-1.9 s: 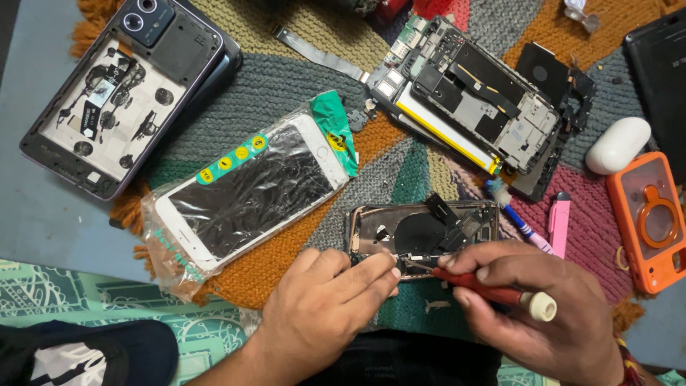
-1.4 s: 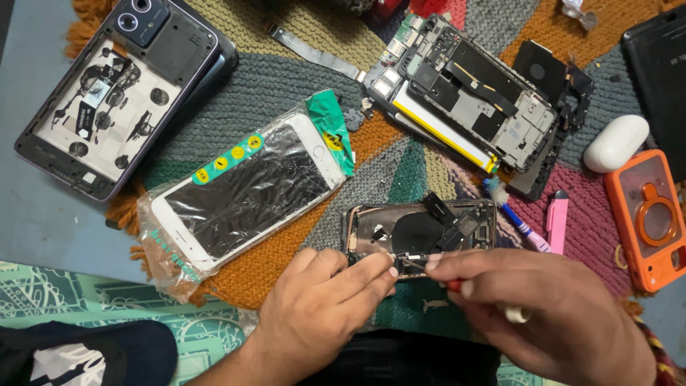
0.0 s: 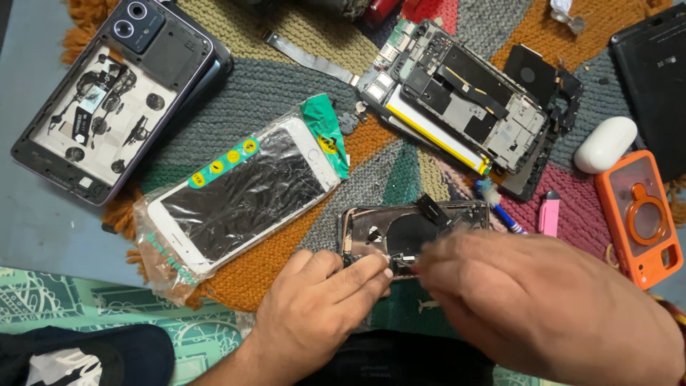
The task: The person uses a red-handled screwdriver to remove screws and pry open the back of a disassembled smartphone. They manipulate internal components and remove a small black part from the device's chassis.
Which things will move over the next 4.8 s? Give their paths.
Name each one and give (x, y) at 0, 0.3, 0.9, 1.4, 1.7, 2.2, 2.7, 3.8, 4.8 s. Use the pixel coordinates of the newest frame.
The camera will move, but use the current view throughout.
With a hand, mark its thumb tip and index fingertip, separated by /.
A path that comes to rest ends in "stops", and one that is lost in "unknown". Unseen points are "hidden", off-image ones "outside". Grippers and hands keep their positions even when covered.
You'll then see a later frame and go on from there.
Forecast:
red-handled screwdriver: hidden (420, 272) (459, 286) (478, 201) (464, 192) (469, 198) (465, 225) (485, 197) (476, 226)
left hand: (379, 295)/(384, 274) (377, 297)/(386, 275) (383, 295)/(388, 275) (386, 301)/(386, 276) (386, 302)/(383, 278) (384, 301)/(384, 281) (381, 283)/(365, 273) (372, 202)/(368, 189) (386, 287)/(372, 256)
right hand: (438, 316)/(439, 276) (434, 321)/(426, 281) (464, 313)/(473, 303) (469, 214)/(510, 186) (462, 205)/(494, 179) (462, 210)/(495, 185) (465, 233)/(497, 203) (482, 202)/(520, 174) (466, 233)/(504, 196)

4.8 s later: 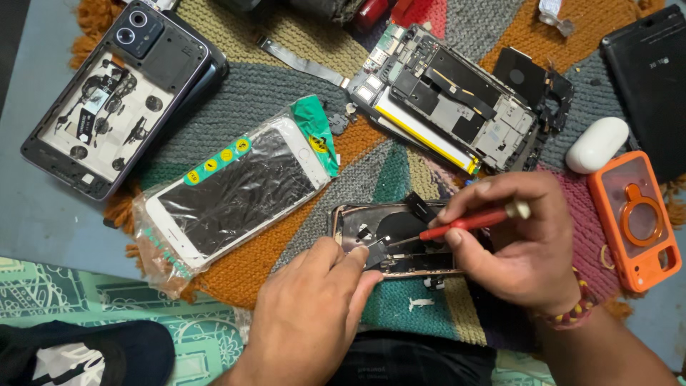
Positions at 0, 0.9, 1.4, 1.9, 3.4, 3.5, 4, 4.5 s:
red-handled screwdriver: (463, 224) (510, 204) (449, 232) (458, 225) (407, 282) (406, 284) (403, 277) (448, 236)
small black phone component: (374, 254) hidden hidden hidden (363, 260) (367, 254) (355, 259) (361, 265)
left hand: (376, 284)/(363, 254) (366, 255)/(362, 245) (374, 260)/(370, 248) (372, 268)/(365, 252) (339, 295)/(332, 284) (337, 294)/(332, 281) (341, 288)/(335, 270) (340, 289)/(336, 270)
right hand: (454, 232)/(488, 194) (497, 209)/(529, 136) (418, 260)/(411, 200) (434, 241)/(426, 216) (399, 287)/(389, 259) (402, 288)/(394, 263) (395, 286)/(373, 252) (447, 231)/(423, 227)

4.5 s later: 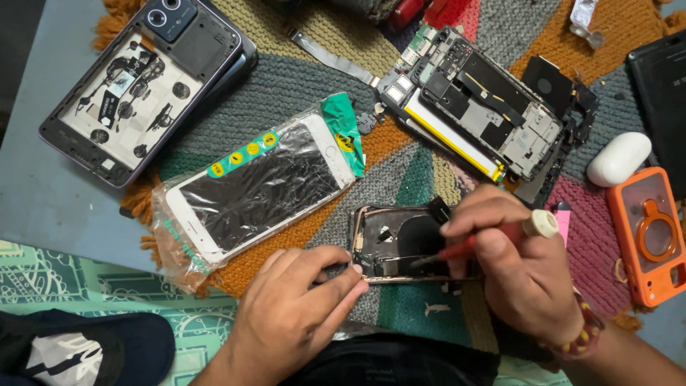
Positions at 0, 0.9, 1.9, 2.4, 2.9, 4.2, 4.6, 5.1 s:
red-handled screwdriver: (477, 243) (555, 271) (657, 278) (565, 242) (563, 243) (554, 258) (555, 254) (550, 289)
opened rose-gold phone chassis: (422, 243) (425, 247) (437, 249) (446, 277) (453, 278) (446, 275) (450, 279) (445, 265)
left hand: (362, 292)/(359, 273) (384, 301)/(373, 228) (433, 306)/(446, 213) (427, 333)/(464, 238) (427, 334)/(465, 238) (424, 330)/(457, 240) (427, 330)/(466, 248) (433, 319)/(451, 232)
right hand: (477, 239)/(451, 233) (481, 224)/(490, 197) (592, 231)/(566, 210) (524, 239)/(497, 247) (535, 232)/(521, 269) (527, 233)/(468, 241) (525, 231)/(472, 231) (530, 261)/(476, 239)

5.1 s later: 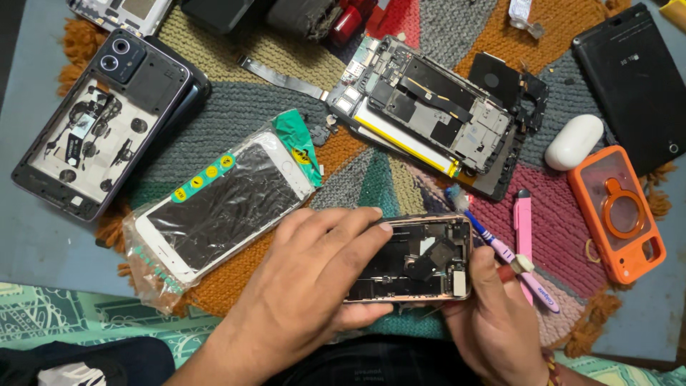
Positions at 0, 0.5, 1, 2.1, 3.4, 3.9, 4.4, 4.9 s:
red-handled screwdriver: (507, 272) (499, 268) (500, 273) (487, 265) (520, 249) (559, 239) (555, 242) (512, 257)
opened rose-gold phone chassis: (399, 259) (394, 258) (391, 258) (380, 255) (401, 263) (433, 255) (430, 259) (403, 259)
black phone case: hidden hidden hidden hidden hidden (335, 252) (265, 181) (258, 177)
left hand: (384, 311)/(384, 227) (384, 310)/(381, 228) (382, 313)/(376, 226) (374, 307)/(372, 219) (350, 312)/(360, 205) (339, 305)/(329, 192) (257, 245)/(167, 130) (332, 305)/(333, 281)
right hand: (485, 248)/(436, 233) (483, 245)/(437, 244) (480, 251)/(437, 251) (449, 263)/(437, 253) (479, 252)/(470, 258) (516, 241)/(493, 237) (510, 248)/(484, 245) (480, 252)/(485, 237)

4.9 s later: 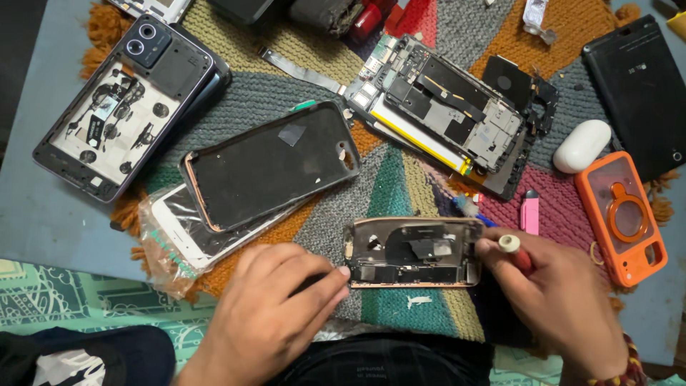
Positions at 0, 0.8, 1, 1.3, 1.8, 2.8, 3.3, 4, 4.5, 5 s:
red-handled screwdriver: (519, 256) (489, 295) (477, 303) (418, 303) (405, 298) (433, 268) (379, 293) (401, 258) (446, 260) (458, 258)
small black phone component: (377, 274) (377, 274) (377, 274) (374, 262) (371, 260) (401, 239) (361, 252) (383, 243) (398, 237) (402, 235)
left hand: (343, 296)/(345, 272) (369, 284)/(369, 253) (358, 292)/(362, 251) (345, 292)/(343, 270) (344, 292)/(340, 270) (345, 276)/(350, 246) (342, 282)/(349, 245) (341, 281)/(345, 240) (341, 283)/(347, 262) (341, 283)/(343, 263)
right hand: (487, 249)/(492, 235) (450, 292)/(449, 262) (436, 294)/(433, 268) (393, 297)/(387, 266) (386, 290)/(377, 264) (425, 279)/(414, 246) (367, 289)/(359, 260) (391, 256)/(388, 228) (422, 270)/(418, 228) (422, 260)/(427, 225)

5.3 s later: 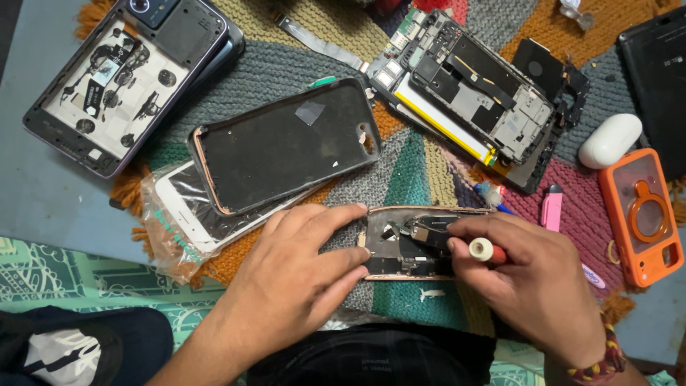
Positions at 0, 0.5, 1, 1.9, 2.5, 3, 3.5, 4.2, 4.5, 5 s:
red-handled screwdriver: (493, 253) (502, 254) (501, 270) (493, 259) (481, 274) (477, 281) (427, 317) (409, 304) (413, 306) (410, 313)
small black phone component: (430, 237) (431, 245) (430, 249) (409, 268) (395, 265) (392, 265) (383, 266) (374, 265) (372, 266) hidden
left hand: (358, 279)/(364, 256) (410, 263)/(414, 227) (397, 276)/(411, 257) (386, 298)/(386, 262) (371, 288)/(379, 265) (365, 286)/(375, 267) (362, 293)/(370, 273) (359, 280)/(368, 226) (358, 280)/(368, 221) (365, 300)/(374, 264)
right hand: (453, 249)/(457, 228) (457, 255)/(465, 234) (457, 267)/(456, 243) (440, 279)/(439, 259) (439, 279)/(439, 247) (439, 287)/(440, 253) (418, 308)/(396, 272) (405, 297)/(382, 262) (415, 298)/(384, 264) (414, 309)/(386, 269)

